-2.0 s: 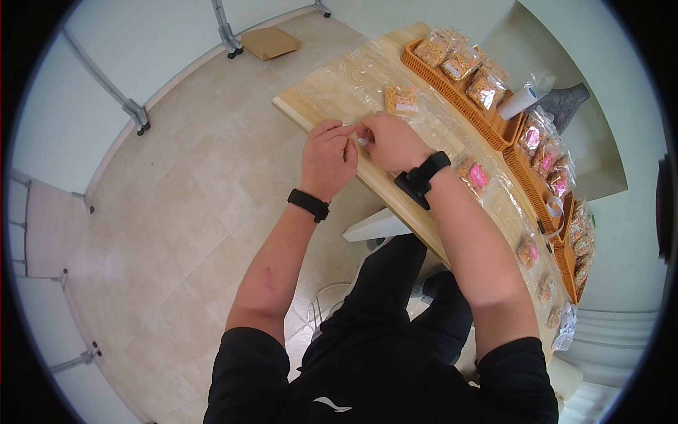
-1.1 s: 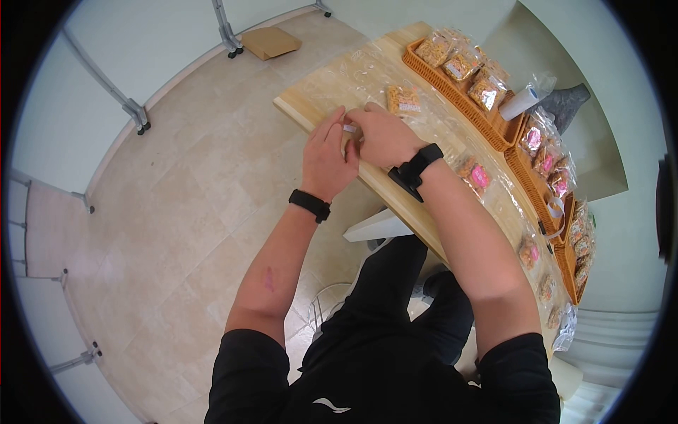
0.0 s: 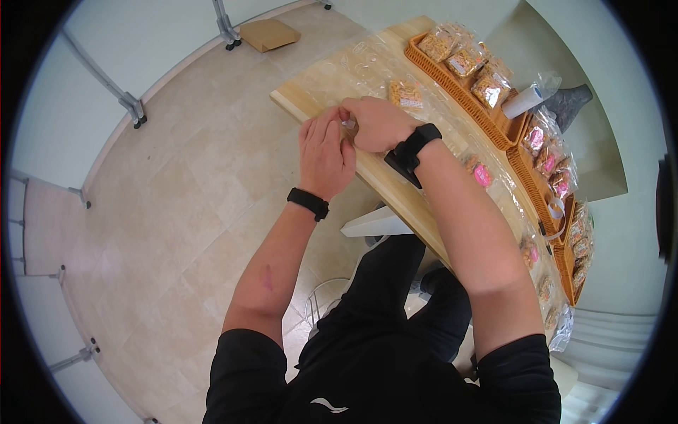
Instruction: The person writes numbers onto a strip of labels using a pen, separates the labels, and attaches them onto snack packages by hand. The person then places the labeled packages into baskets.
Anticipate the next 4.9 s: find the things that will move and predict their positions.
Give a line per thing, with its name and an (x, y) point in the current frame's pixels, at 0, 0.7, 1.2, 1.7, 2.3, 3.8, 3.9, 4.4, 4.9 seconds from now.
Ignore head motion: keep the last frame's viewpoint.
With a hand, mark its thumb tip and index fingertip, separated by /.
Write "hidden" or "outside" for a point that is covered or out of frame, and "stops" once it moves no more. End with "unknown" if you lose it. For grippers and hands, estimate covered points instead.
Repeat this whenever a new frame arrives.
small white sticker label: (347, 123) (357, 131) (364, 137) stops
small scrap of label backing paper: hidden hidden (456, 147) (508, 209) (537, 255) hidden hidden hidden hidden
left hand: (345, 142)/(344, 122) (345, 141)/(341, 119) (344, 141)/(342, 115) (343, 136)/(347, 119) (429, 186)/(437, 169) (478, 258)/(494, 246) (478, 258)/(493, 246) (478, 259)/(495, 247) (477, 257)/(485, 252)
right hand: (358, 134)/(347, 117) (353, 118)/(352, 116) (461, 146)/(462, 149) (570, 312)/(570, 312) (535, 270)/(539, 262) (552, 353)/(552, 353) (552, 350)/(553, 349) (548, 347)/(548, 345) (545, 346)/(546, 345)

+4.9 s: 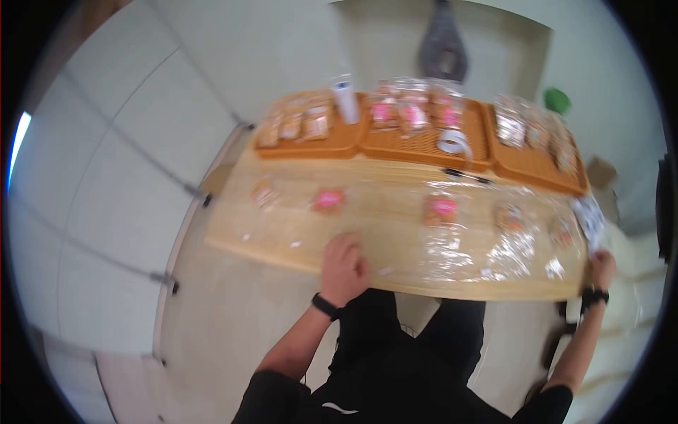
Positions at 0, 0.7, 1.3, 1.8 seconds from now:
left hand: (360, 260)/(358, 252) (354, 261)/(351, 256) (360, 264)/(357, 261) outside
right hand: (595, 257)/(597, 255) (597, 251)/(599, 252) (601, 272)/(604, 266) (597, 279)/(604, 276)

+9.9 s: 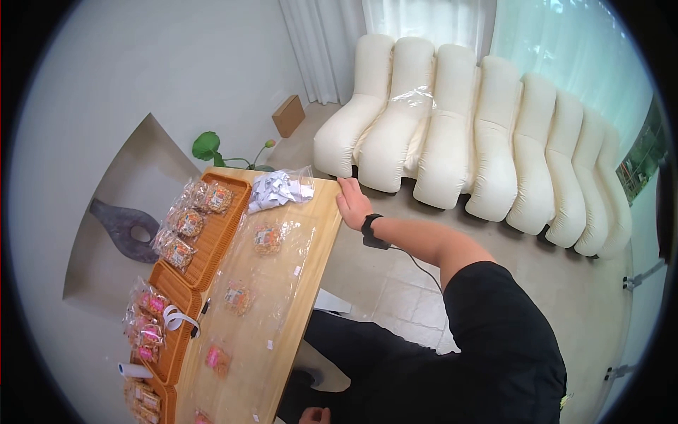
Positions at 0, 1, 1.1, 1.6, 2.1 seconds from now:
left hand: (325, 409)/(322, 409) (315, 420)/(305, 418) (315, 420)/(304, 417) (309, 420)/(295, 410) (311, 419)/(298, 409)
right hand: (340, 195)/(341, 178) (355, 358)/(334, 347) (353, 357)/(333, 347) unknown

